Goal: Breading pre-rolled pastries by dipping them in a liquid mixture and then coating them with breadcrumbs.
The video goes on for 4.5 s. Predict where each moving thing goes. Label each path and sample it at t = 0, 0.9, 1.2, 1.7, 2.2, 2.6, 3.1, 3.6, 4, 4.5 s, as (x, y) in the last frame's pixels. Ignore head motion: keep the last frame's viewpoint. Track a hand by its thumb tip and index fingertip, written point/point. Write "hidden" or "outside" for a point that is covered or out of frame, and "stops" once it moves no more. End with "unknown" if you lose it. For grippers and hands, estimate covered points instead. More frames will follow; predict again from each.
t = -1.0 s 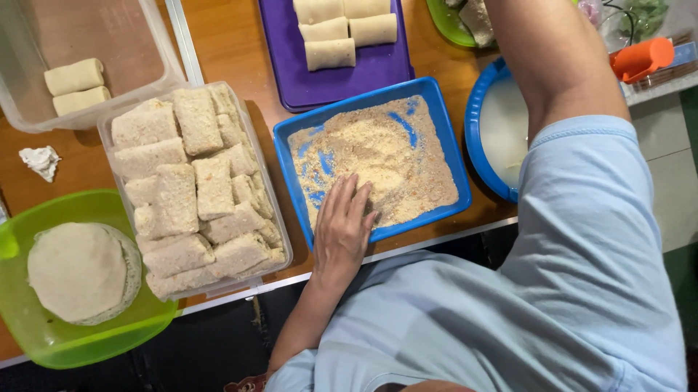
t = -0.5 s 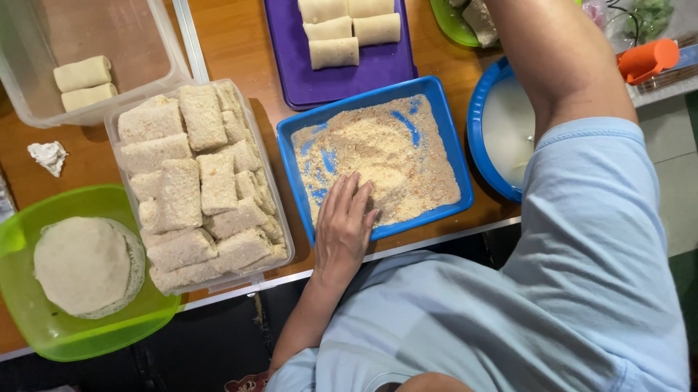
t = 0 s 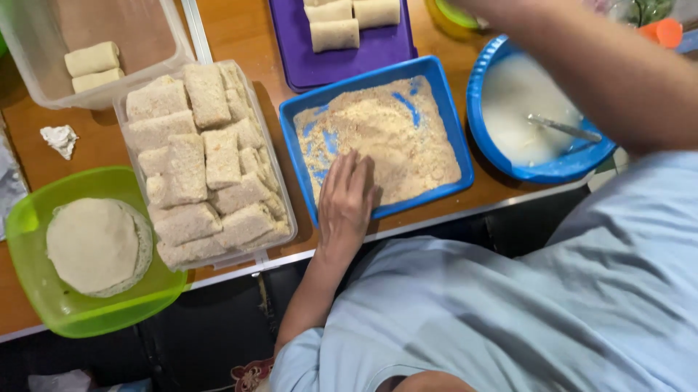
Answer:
left hand: (371, 188)/(367, 159) (364, 192)/(360, 152) (351, 185)/(358, 152) (346, 181)/(355, 149) (383, 188)/(375, 157) (389, 189)/(386, 170) (374, 177)/(374, 158) (387, 188)/(377, 143) (384, 175)/(383, 173) (380, 172)/(355, 125)

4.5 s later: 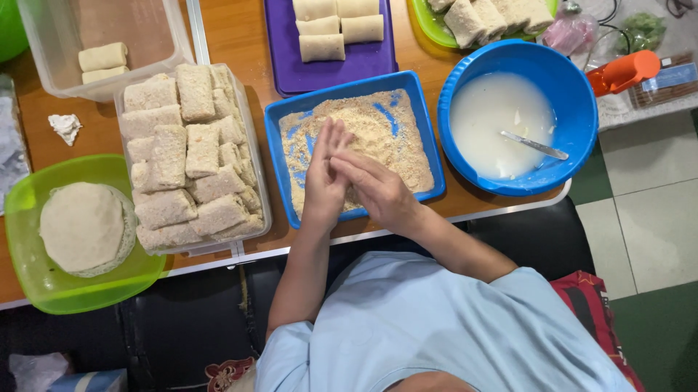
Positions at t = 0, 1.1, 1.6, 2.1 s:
left hand: (350, 164)/(327, 119) (362, 164)/(342, 127) (318, 151)/(334, 121) (315, 159)/(326, 125)
right hand: (354, 175)/(339, 157) (370, 165)/(371, 158) (346, 180)/(331, 154) (333, 180)/(328, 130)

